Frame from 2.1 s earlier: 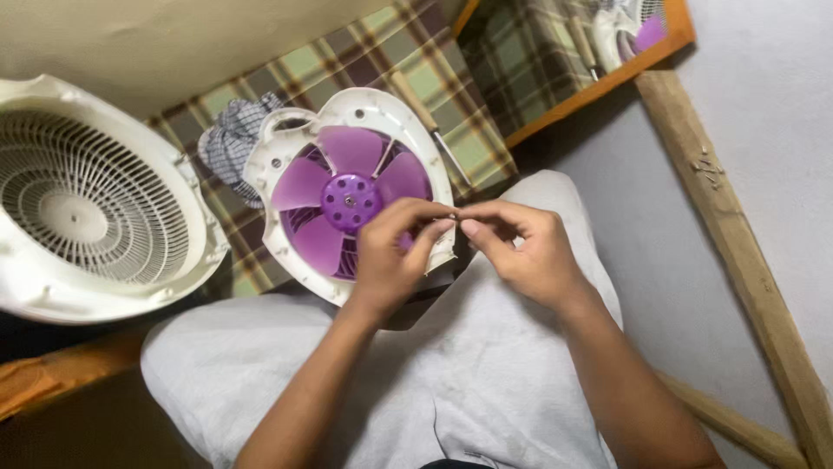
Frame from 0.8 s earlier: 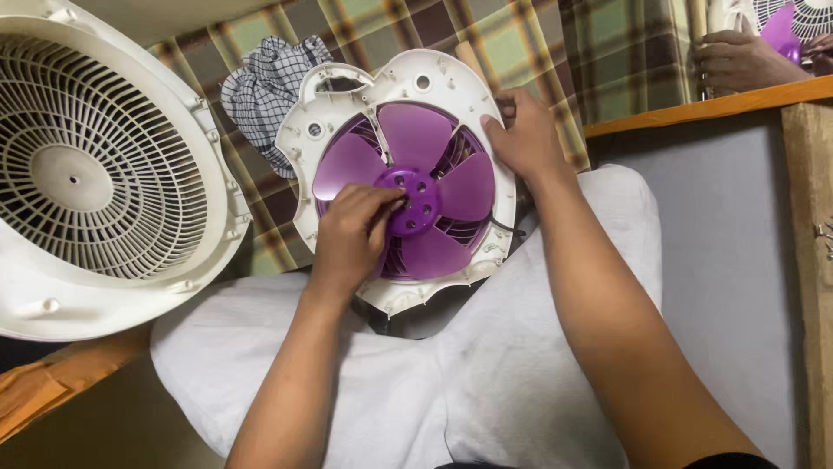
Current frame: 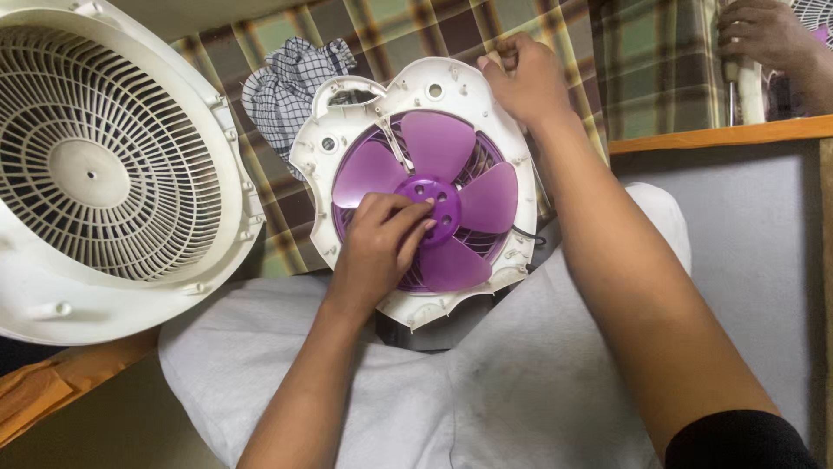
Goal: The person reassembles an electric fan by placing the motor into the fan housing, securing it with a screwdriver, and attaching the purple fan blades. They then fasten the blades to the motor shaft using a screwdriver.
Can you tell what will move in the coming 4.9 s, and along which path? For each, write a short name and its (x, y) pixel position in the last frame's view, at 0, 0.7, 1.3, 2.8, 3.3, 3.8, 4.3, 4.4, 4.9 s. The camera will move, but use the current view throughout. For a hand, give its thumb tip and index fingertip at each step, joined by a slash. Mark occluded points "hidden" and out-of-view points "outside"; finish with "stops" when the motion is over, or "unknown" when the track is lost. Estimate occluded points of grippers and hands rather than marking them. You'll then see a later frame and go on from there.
wooden-handled screwdriver: (501, 72) (571, 45) (622, 130) (540, 147) (516, 153) (525, 154) (513, 154) (513, 153) (528, 145)
purple fan blade rotor: (426, 207) (420, 210) (418, 233) (425, 231) stops
small metal screw: (431, 202) (427, 211) (425, 221) (430, 215) stops
right hand: (484, 60)/(502, 50) outside (718, 172)/(715, 129) (539, 240)/(557, 142) (461, 267)/(484, 194) (457, 261)/(497, 201) (456, 272)/(473, 202) (455, 267)/(475, 201) (491, 258)/(503, 167)

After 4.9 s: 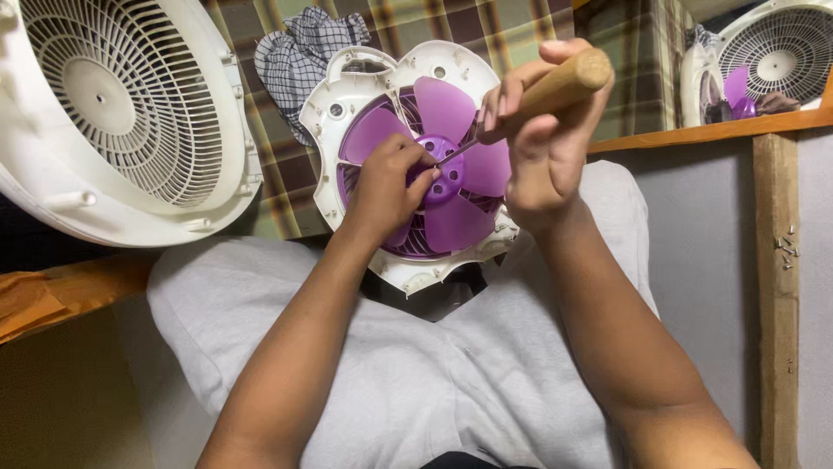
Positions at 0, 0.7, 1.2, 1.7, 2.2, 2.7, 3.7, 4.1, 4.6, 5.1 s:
wooden-handled screwdriver: (525, 113) (510, 123) (487, 141) (492, 134) (493, 126) (482, 134) (498, 124) (493, 131) (505, 120) (512, 128)
right hand: (534, 125)/(543, 59) (512, 128)/(516, 63) (496, 159)/(474, 113) (494, 143)/(482, 112) (500, 141)/(481, 103) (485, 165)/(485, 119) (481, 146)/(503, 99) (489, 150)/(502, 108) (495, 145)/(529, 96) (503, 151)/(507, 102)

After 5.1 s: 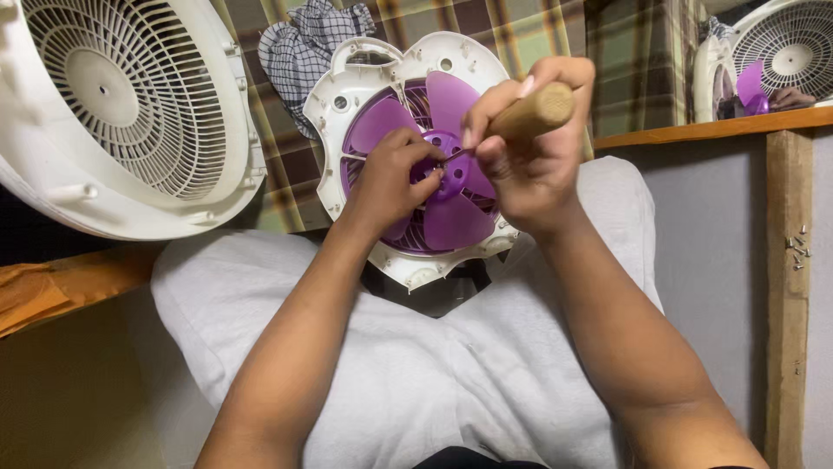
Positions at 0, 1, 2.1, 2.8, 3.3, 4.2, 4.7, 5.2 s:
wooden-handled screwdriver: (510, 125) (512, 129) (500, 137) (502, 135) (513, 124) (485, 137) (484, 158) (479, 166)
small metal screw: (441, 162) (438, 163) (430, 164) (431, 164) (433, 164) (417, 170) (420, 184) (423, 195)
right hand: (500, 149)/(506, 98) (496, 139)/(518, 97) (533, 158)/(501, 104) (496, 161)/(520, 112) (526, 148)/(520, 91) (494, 166)/(502, 128) (474, 185)/(493, 137) (472, 190)/(479, 145)

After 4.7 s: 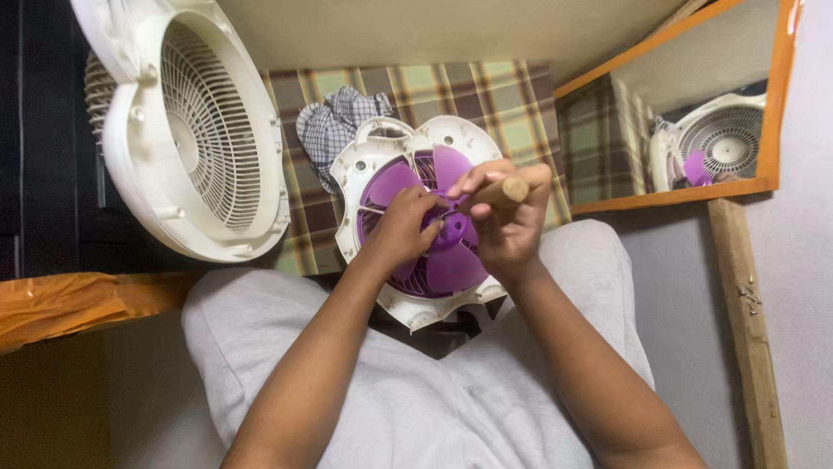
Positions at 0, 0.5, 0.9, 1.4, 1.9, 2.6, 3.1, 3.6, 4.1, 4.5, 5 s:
wooden-handled screwdriver: (488, 198) (484, 204) (510, 194) (508, 207) (490, 200) (487, 211) (509, 209) (507, 201) (500, 211) stops
left hand: (442, 227)/(444, 205) (445, 228)/(445, 211) (444, 246)/(443, 196) (446, 245)/(440, 192) (450, 245)/(443, 192) (441, 256)/(440, 189) (446, 254)/(435, 185) (445, 256)/(435, 187) (443, 254)/(435, 188) (442, 253)/(434, 184) (436, 255)/(445, 189)
right hand: (481, 216)/(495, 184) (480, 220)/(484, 190) (525, 199)/(509, 181) (501, 206)/(510, 183) (489, 215)/(480, 195) (486, 222)/(478, 192) (500, 215)/(503, 184) (487, 201)/(515, 180) (480, 224)/(486, 206) (513, 227)/(501, 186) (476, 219)/(506, 192)

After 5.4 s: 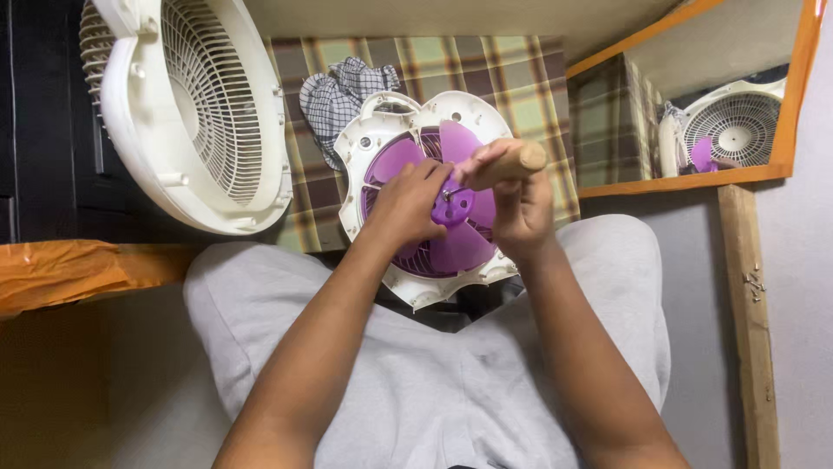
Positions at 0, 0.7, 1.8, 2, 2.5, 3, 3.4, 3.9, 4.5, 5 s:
wooden-handled screwdriver: (495, 172) (517, 166) (503, 155) (492, 153) (533, 165) (612, 177) (599, 188) (604, 196) (534, 223) (524, 235)
left hand: (442, 233)/(450, 165) (444, 231)/(444, 162) (446, 228)/(442, 164) (445, 232)/(443, 163) (455, 228)/(443, 164) (449, 203)/(447, 167) (448, 201)/(413, 189) (462, 222)/(429, 185) (442, 237)/(434, 172) (321, 165)/(339, 173)
right hand: (496, 189)/(486, 157) (550, 191)/(524, 140) (514, 157)/(493, 140) (479, 158)/(479, 148) (512, 151)/(550, 143) (644, 141)/(677, 134) (646, 148)/(636, 154) (650, 152)/(637, 153) (534, 184)/(529, 184) (512, 179)/(476, 193)

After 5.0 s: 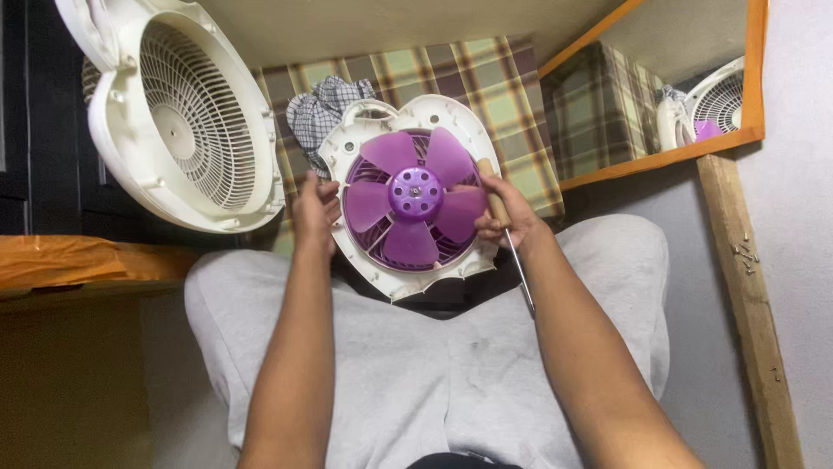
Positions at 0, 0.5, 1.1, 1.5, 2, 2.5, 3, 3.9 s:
wooden-handled screwdriver: (502, 224) (492, 229) (489, 229) (490, 224) (489, 226) (491, 225) (527, 214) (427, 162)
left hand: (309, 174)/(328, 182) (418, 219)/(401, 215) (419, 208)/(407, 204) (409, 206)/(406, 208) (410, 209)/(406, 206) (415, 212)/(401, 205) (397, 227)/(368, 250) (407, 195)/(406, 193)
right hand: (484, 172)/(454, 189) (457, 209)/(463, 216) (458, 214)/(453, 210) (461, 210)/(448, 195) (456, 211)/(452, 211) (458, 208)/(455, 208) (531, 155)/(518, 164) (463, 175)/(454, 170)

